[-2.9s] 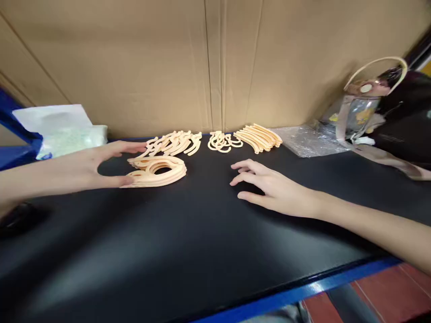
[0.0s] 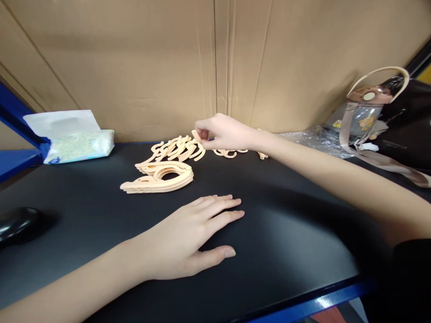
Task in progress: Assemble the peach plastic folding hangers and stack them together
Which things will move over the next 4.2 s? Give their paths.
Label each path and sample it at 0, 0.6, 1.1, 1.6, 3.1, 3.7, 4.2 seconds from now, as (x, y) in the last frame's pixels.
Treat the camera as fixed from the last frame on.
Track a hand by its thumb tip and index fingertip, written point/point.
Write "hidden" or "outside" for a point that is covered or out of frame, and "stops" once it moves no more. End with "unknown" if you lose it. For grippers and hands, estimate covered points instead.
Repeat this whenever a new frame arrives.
peach S-shaped hanger end piece: (201, 146) (246, 203) (243, 212) (243, 213) (243, 193) stops
peach S-shaped hanger end piece: hidden (202, 148) (201, 147) (212, 137) (243, 202) stops
peach hanger hook: hidden hidden hidden hidden (230, 152) (233, 154) (252, 194)
left hand: (231, 254)/(245, 217) (227, 228)/(242, 205) (223, 223)/(236, 221) (225, 224)/(237, 223) (229, 204)/(235, 207) (229, 204)/(236, 209) (229, 205)/(242, 201)
right hand: (204, 141)/(203, 144) (223, 180)/(213, 180) (205, 143)/(203, 141) (224, 130)/(224, 132) (231, 158)/(237, 155) (242, 160)/(242, 164) (246, 165)/(239, 158)

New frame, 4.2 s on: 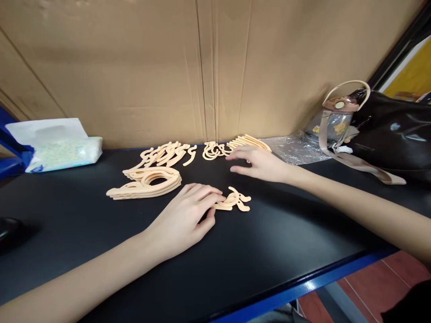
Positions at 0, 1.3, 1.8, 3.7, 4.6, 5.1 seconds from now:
peach curved hanger arm: hidden (256, 142) (254, 141) (228, 177) stops
peach curved hanger arm: hidden hidden hidden (262, 148) (267, 155) (249, 176)
left hand: (214, 207)/(227, 203) (215, 208)/(226, 205) (216, 208)/(227, 205) (220, 216)/(233, 217) stops
right hand: (231, 169)/(226, 162) (259, 144)/(262, 141) (258, 146)/(258, 144) (266, 151)/(272, 153) (260, 129)/(259, 125) (232, 161)/(234, 161)

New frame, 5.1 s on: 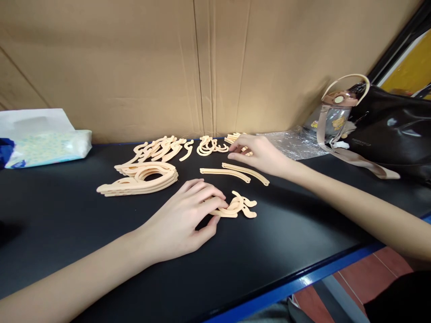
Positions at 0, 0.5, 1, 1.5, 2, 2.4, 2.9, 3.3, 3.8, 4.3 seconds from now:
peach hanger hook: (240, 202) (240, 202) (240, 202) (240, 202) (229, 206) (217, 208) (222, 168) (225, 171) (233, 161) (243, 150)
peach curved hanger arm: (248, 171) (246, 173) (227, 168) (223, 170) stops
left hand: (217, 214)/(229, 213) (217, 214)/(229, 213) (217, 214)/(229, 213) (217, 214)/(229, 213) (215, 207)/(224, 204) (217, 207)/(225, 206) (214, 189)/(212, 183) (208, 178)/(206, 199) (218, 187)/(217, 197) (209, 193)/(208, 186)
right hand: (230, 156)/(232, 156) (246, 169)/(247, 176) (229, 168)/(227, 169) (231, 173)/(225, 170) (233, 178)/(228, 173) (234, 214)/(223, 201) (229, 170)/(234, 182) (227, 183)/(223, 193) (226, 168)/(228, 181) (239, 158)/(240, 167)

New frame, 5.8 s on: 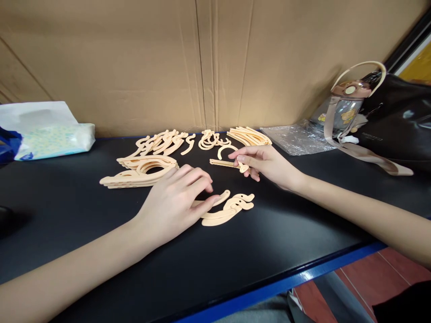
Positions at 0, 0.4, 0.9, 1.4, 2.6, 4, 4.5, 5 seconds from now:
peach hanger hook: (233, 151) (227, 158) (222, 165) (227, 163) (217, 166) (224, 158) (226, 164) (228, 163)
peach curved hanger arm: (217, 201) (208, 200) (206, 200) (207, 200) (210, 199) (210, 192) (195, 189) (193, 191)
right hand: (235, 158)/(229, 159) (229, 173)/(219, 163) (230, 187)/(214, 171) (231, 186)/(215, 168) (228, 194)/(209, 172) (228, 185)/(219, 174) (227, 187)/(220, 183) (228, 190)/(220, 186)

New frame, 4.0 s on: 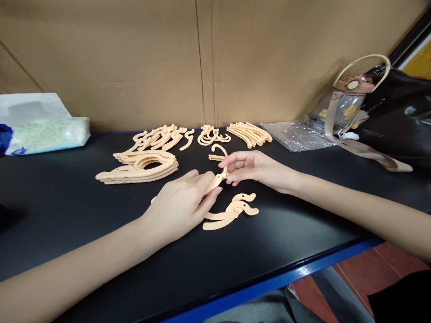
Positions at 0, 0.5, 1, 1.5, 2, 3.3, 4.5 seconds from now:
peach hanger hook: (224, 153) (225, 159) (228, 159) (229, 154) (227, 153) (210, 158) (210, 156)
peach curved hanger arm: (209, 188) (193, 185) (192, 186) (186, 187) (185, 187) (182, 201) (181, 204)
peach curved hanger arm: (220, 158) (220, 158) (220, 158) (220, 158) (220, 158) (242, 175) (233, 181)
left hand: (216, 189)/(206, 198) (218, 187)/(209, 199) (219, 188)/(212, 196) (215, 190)/(208, 194) (208, 191)/(209, 193) (212, 177)/(216, 184) (211, 177)/(219, 181)
right hand: (228, 180)/(219, 169) (227, 183)/(220, 179) (228, 186)/(219, 182) (227, 183)/(213, 175) (226, 186)/(213, 179) (245, 177)/(240, 178) (226, 191)/(233, 186)

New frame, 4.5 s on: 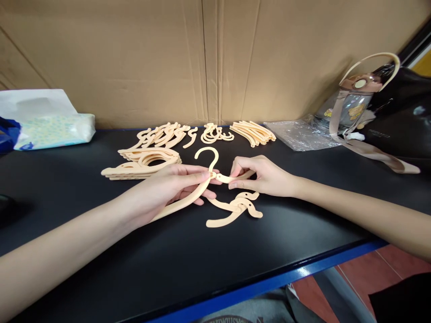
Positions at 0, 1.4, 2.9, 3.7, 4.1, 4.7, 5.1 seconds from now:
peach hanger hook: (214, 153) (216, 158) (219, 154) (225, 159) (223, 153) (222, 147) (231, 137)
peach curved hanger arm: (185, 201) (188, 204) (191, 204) (190, 206) (193, 203) (198, 199) (216, 175)
peach curved hanger arm: (237, 179) (237, 174) (238, 179) (238, 182) (239, 180) (239, 179) (245, 160)
left hand: (215, 174)/(223, 178) (219, 179)/(226, 179) (220, 178)/(221, 167) (221, 182)/(228, 171) (221, 180)/(223, 169) (224, 175)/(223, 163) (219, 178)/(221, 169)
right hand: (229, 189)/(236, 184) (230, 185)/(238, 180) (229, 190)/(235, 186) (230, 194)/(238, 188) (230, 193)/(235, 186) (227, 188)/(235, 185) (236, 164)/(247, 165)

